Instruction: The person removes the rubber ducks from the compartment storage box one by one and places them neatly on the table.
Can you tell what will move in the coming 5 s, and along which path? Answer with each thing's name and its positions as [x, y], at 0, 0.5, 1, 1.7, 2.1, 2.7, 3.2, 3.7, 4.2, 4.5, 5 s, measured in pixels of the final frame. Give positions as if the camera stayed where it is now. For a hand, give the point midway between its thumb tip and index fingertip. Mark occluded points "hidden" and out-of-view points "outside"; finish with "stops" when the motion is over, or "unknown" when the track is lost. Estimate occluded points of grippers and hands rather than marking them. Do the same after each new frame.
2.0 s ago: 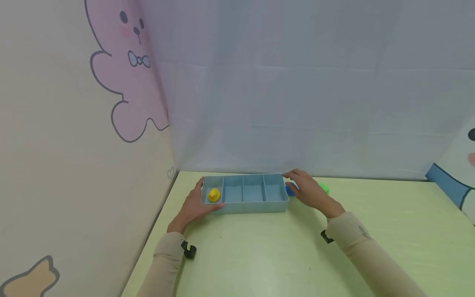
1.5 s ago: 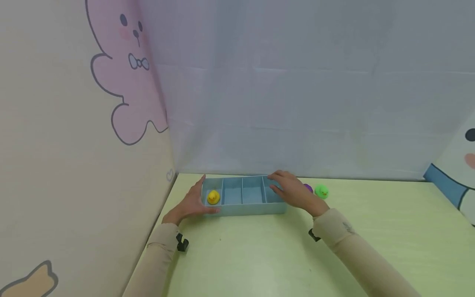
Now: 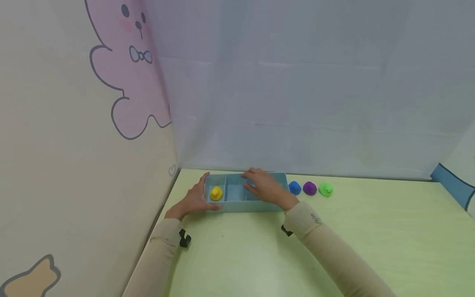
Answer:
right hand: [241, 182] [231, 184] [222, 186] [215, 186] [214, 189] [212, 191] [211, 191] [211, 192] [212, 190] [212, 188] [216, 186]

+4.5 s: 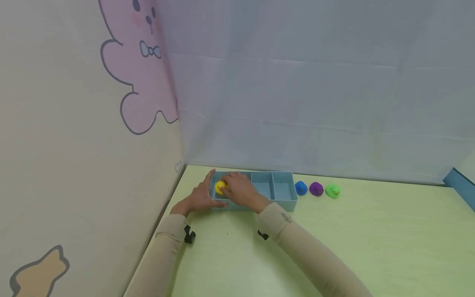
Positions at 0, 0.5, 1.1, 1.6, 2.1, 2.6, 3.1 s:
yellow rubber duck: [220, 187] [224, 184] [237, 183] [251, 182] [263, 182] [272, 184] [280, 186]
right hand: [220, 186] [224, 184] [235, 183] [250, 182] [263, 182] [273, 184] [281, 186]

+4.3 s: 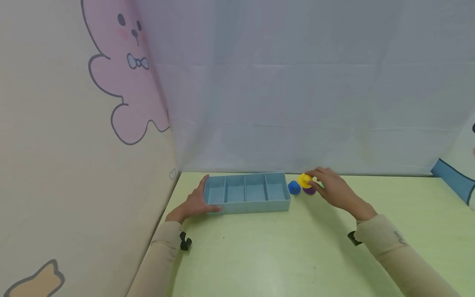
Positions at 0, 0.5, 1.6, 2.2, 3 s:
yellow rubber duck: [305, 181] [318, 181] [335, 183] [341, 184] [342, 188]
right hand: [307, 180] [319, 181] [336, 182] [342, 182] [344, 187]

